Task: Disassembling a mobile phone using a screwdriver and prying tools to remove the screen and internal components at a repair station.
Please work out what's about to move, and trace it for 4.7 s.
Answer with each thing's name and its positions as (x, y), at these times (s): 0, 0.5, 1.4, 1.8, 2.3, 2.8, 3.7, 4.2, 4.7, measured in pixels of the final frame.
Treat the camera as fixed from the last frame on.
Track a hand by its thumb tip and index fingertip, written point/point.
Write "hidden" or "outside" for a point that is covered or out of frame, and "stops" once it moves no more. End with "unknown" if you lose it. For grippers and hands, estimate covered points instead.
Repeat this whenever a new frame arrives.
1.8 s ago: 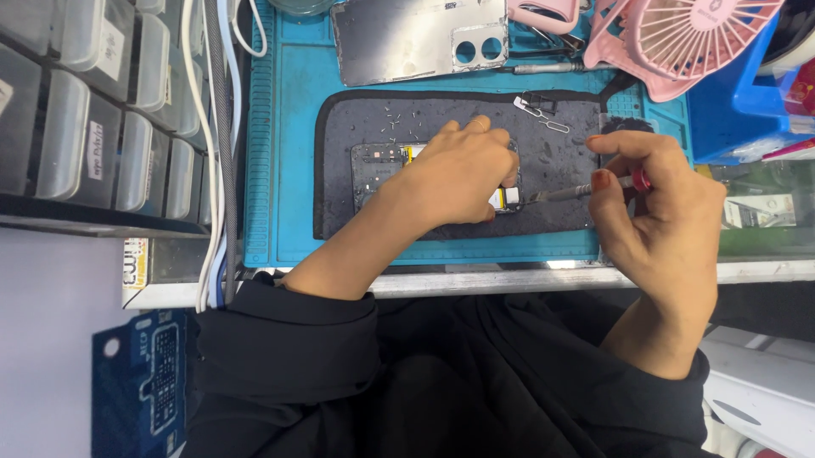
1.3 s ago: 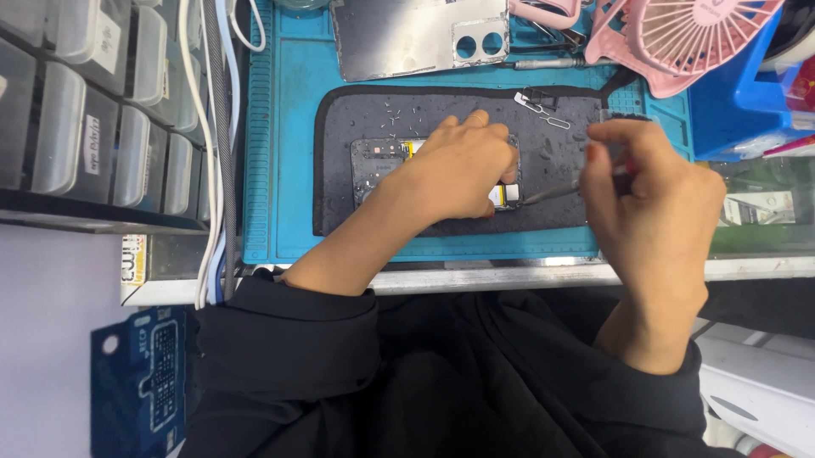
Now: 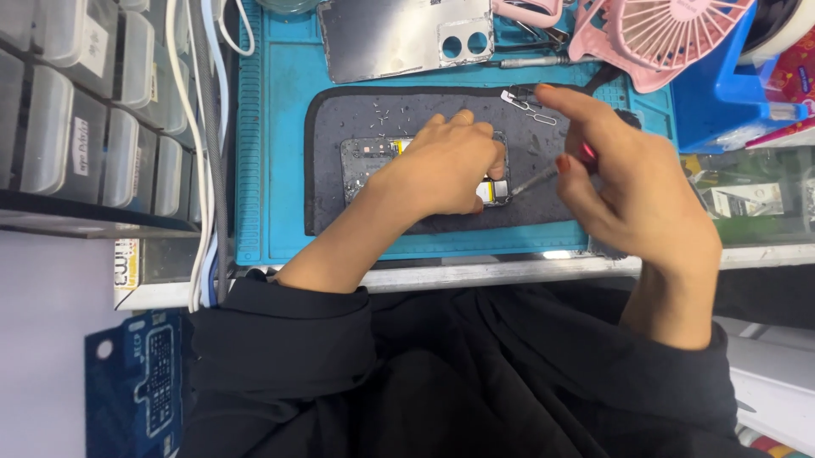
opened smartphone: (425, 172) (430, 163) (426, 157) (426, 157) (426, 156) (429, 157) (426, 158) (429, 157) (432, 156)
silver screwdriver with red cap: (551, 170) (548, 158) (565, 153) (561, 159) (615, 118) (632, 127) (565, 163) (539, 166) (532, 159)
left hand: (473, 207)/(493, 179) (467, 214)/(464, 147) (466, 202)/(462, 134) (472, 206)/(465, 132) (499, 176)/(495, 180) (498, 184)/(500, 178) (393, 117)/(387, 129) (360, 109)/(363, 129) (440, 180)/(424, 130)
right hand: (574, 164)/(546, 96) (551, 140)/(526, 105) (571, 172)/(569, 141) (559, 158)/(562, 109) (659, 97)/(669, 72) (682, 107)/(703, 88) (590, 134)/(589, 128) (556, 131)/(548, 118) (548, 145)/(512, 110)

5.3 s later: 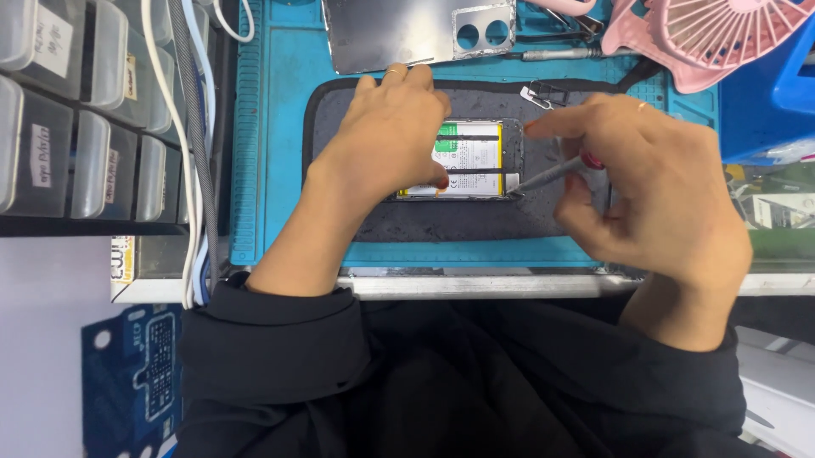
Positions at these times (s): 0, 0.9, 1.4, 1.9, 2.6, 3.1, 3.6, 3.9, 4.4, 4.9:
silver screwdriver with red cap: (555, 173) (653, 161) (619, 139) (554, 157) (552, 155) (552, 156) (572, 159) (572, 151) (530, 168) (530, 168)
small black camera lens cover: (370, 182) (370, 182) (370, 182) (370, 182) (370, 182) hidden hidden hidden (386, 199) (370, 205)
left hand: (444, 188)/(433, 129) (539, 181)/(501, 149) (404, 107)/(360, 119) (338, 103)/(365, 110) (392, 139)/(352, 127) (361, 179)/(384, 162) (385, 184)/(377, 162) (388, 183)/(378, 162) (384, 230)/(394, 190) (385, 234)/(392, 163)
right hand: (588, 179)/(543, 137) (733, 130)/(718, 117) (656, 156)/(665, 141) (578, 177)/(577, 168) (578, 179)/(577, 168) (577, 178)/(576, 170) (577, 188)/(575, 173) (581, 180)/(580, 166) (511, 197)/(509, 175) (416, 201)/(405, 190)

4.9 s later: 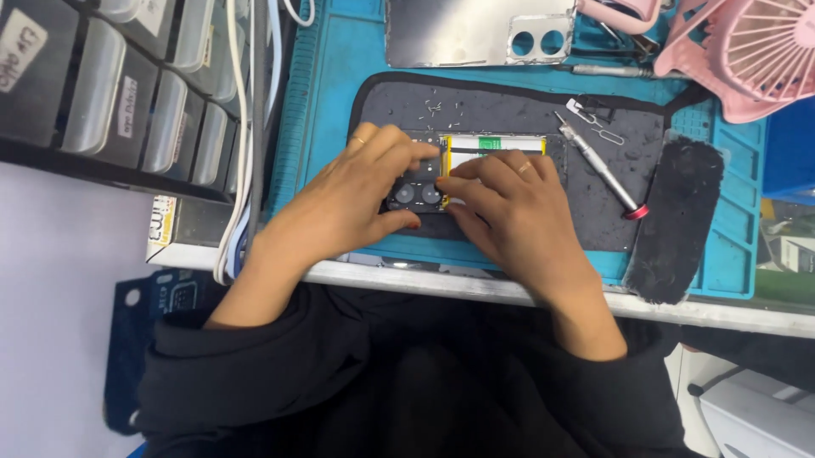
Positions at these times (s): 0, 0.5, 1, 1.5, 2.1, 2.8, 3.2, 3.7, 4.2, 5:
silver screwdriver with red cap: (600, 165) (600, 165) (600, 165) (600, 165) (600, 165) (638, 167) (417, 193) (347, 191) (279, 207) (327, 182)
small black camera lens cover: (416, 195) (410, 196) (402, 199) (422, 196) (488, 93) stops
left hand: (417, 228)/(434, 159) (412, 226)/(404, 154) (417, 205)/(414, 175) (403, 187)/(405, 189) (367, 162)/(385, 137) (411, 221)/(396, 133) (416, 223)/(401, 129) (415, 224)/(405, 142) (416, 223)/(405, 160) (416, 223)/(405, 160)
right hand: (451, 199)/(444, 186) (435, 196)/(430, 178) (431, 195)/(432, 177) (429, 198)/(435, 183) (518, 109)/(513, 107) (683, 174)/(687, 176) (532, 117)/(516, 110) (466, 127)/(462, 123) (417, 165)/(380, 134) (440, 162)/(413, 117)

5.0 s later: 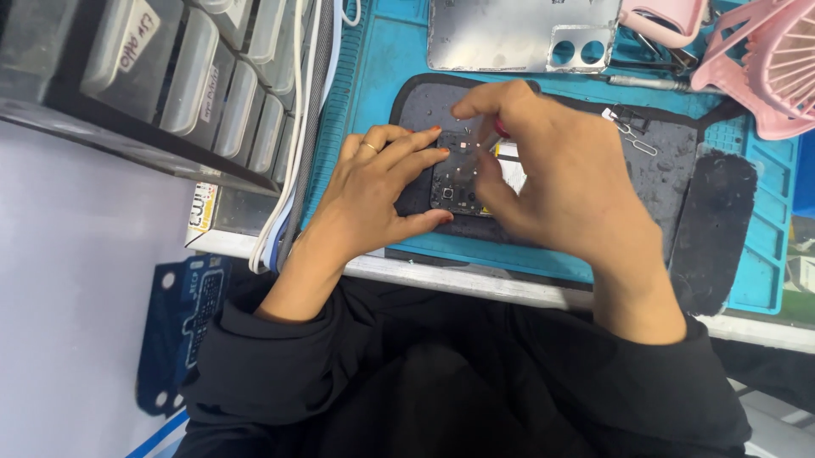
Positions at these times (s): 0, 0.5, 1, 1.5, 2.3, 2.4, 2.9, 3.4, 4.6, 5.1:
opened smartphone: (512, 176) (516, 177) (517, 177) (515, 176) (522, 179) (523, 179) (521, 183) (519, 182) (523, 183) (528, 189)
silver screwdriver with red cap: (490, 140) (511, 151) (523, 160) (517, 165) (548, 149) (604, 140) (736, 172) (707, 189) (687, 151) (687, 151)
scratched black plastic prying sheet: (712, 232) (712, 232) (712, 232) (712, 232) (712, 232) (712, 232) (712, 232) (712, 232) (769, 236) outside
left hand: (450, 217)/(445, 156) (454, 217)/(446, 156) (444, 195)/(444, 175) (444, 196)/(443, 176) (441, 191)/(442, 182) (448, 188)/(446, 179) (437, 177)/(430, 181) (446, 180)/(436, 173) (521, 148)/(505, 111) (521, 237)/(535, 157)
right hand: (489, 156)/(468, 110) (523, 122)/(522, 106) (535, 129)/(536, 116) (532, 141)/(523, 122) (552, 139)/(548, 108) (600, 129)/(614, 100) (739, 171)/(756, 173) (701, 197)/(697, 197) (693, 223)/(747, 191) (749, 267)/(803, 262)

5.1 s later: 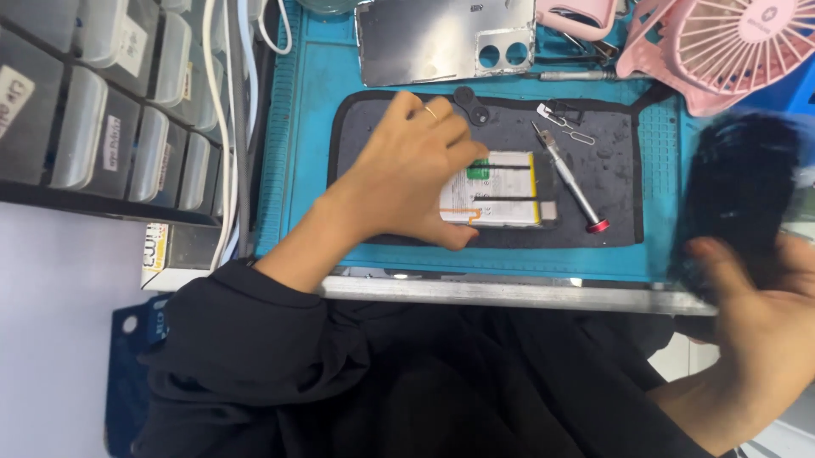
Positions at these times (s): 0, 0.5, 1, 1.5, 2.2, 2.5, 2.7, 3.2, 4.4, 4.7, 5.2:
opened smartphone: (472, 188) (443, 83) (442, 88) (435, 80) (428, 75) (428, 77) (429, 78) (426, 82) stops
scratched black plastic prying sheet: (736, 210) (718, 174) (712, 182) (720, 205) (721, 169) (713, 160) (700, 170) (723, 197) (711, 138) (711, 138) (697, 146)
left hand: (473, 236)/(474, 156) (443, 81)/(496, 81) (460, 112)/(493, 86) (465, 119)/(488, 84) (470, 117)/(489, 95) (477, 117)/(481, 98) (478, 116)/(483, 104) (450, 107)/(485, 91) (468, 120)/(488, 92) (468, 122)/(486, 85) (472, 128)/(491, 112)
right hand: (697, 240)/(748, 229) (586, 193)/(594, 172) (523, 187)/(548, 182) (523, 181)/(539, 180) (520, 172)/(526, 168) (506, 178)/(528, 163) (507, 173)/(531, 158) (531, 179)/(547, 169) (511, 183)/(544, 182) (513, 186)/(559, 165) (513, 188)/(560, 170)

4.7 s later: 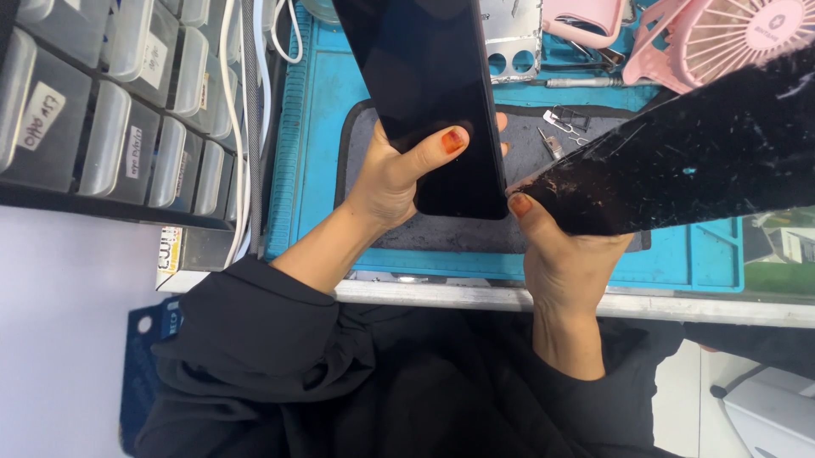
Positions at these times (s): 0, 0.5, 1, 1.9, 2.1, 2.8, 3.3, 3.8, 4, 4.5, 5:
opened smartphone: (430, 98) (429, 98) (460, 106) (532, 161) (483, 118) (478, 113) (506, 117) (518, 130) (507, 138) (526, 150) (520, 149)
scratched black plastic prying sheet: (681, 159) (680, 165) (686, 191) (785, 121) (762, 149) (742, 154) (745, 136) (770, 106) (763, 71) (679, 100) (753, 99)
left hand: (467, 133)/(485, 97) (471, 139)/(490, 123) (501, 166)/(502, 152) (511, 197)/(459, 212) (478, 127)/(513, 127) (477, 127)/(457, 159) (502, 159)/(474, 174) (503, 177)/(497, 126) (494, 182)/(495, 121) (502, 194)/(515, 137) (498, 161)/(505, 142)
right hand: (513, 194)/(558, 174) (513, 196)/(559, 178) (522, 166)/(564, 155) (690, 80)/(750, 66) (606, 132)/(613, 153) (550, 147)/(559, 172) (581, 122)/(654, 124) (619, 85)/(641, 108) (599, 81)/(625, 103) (621, 96)/(616, 111) (657, 120)/(703, 99)

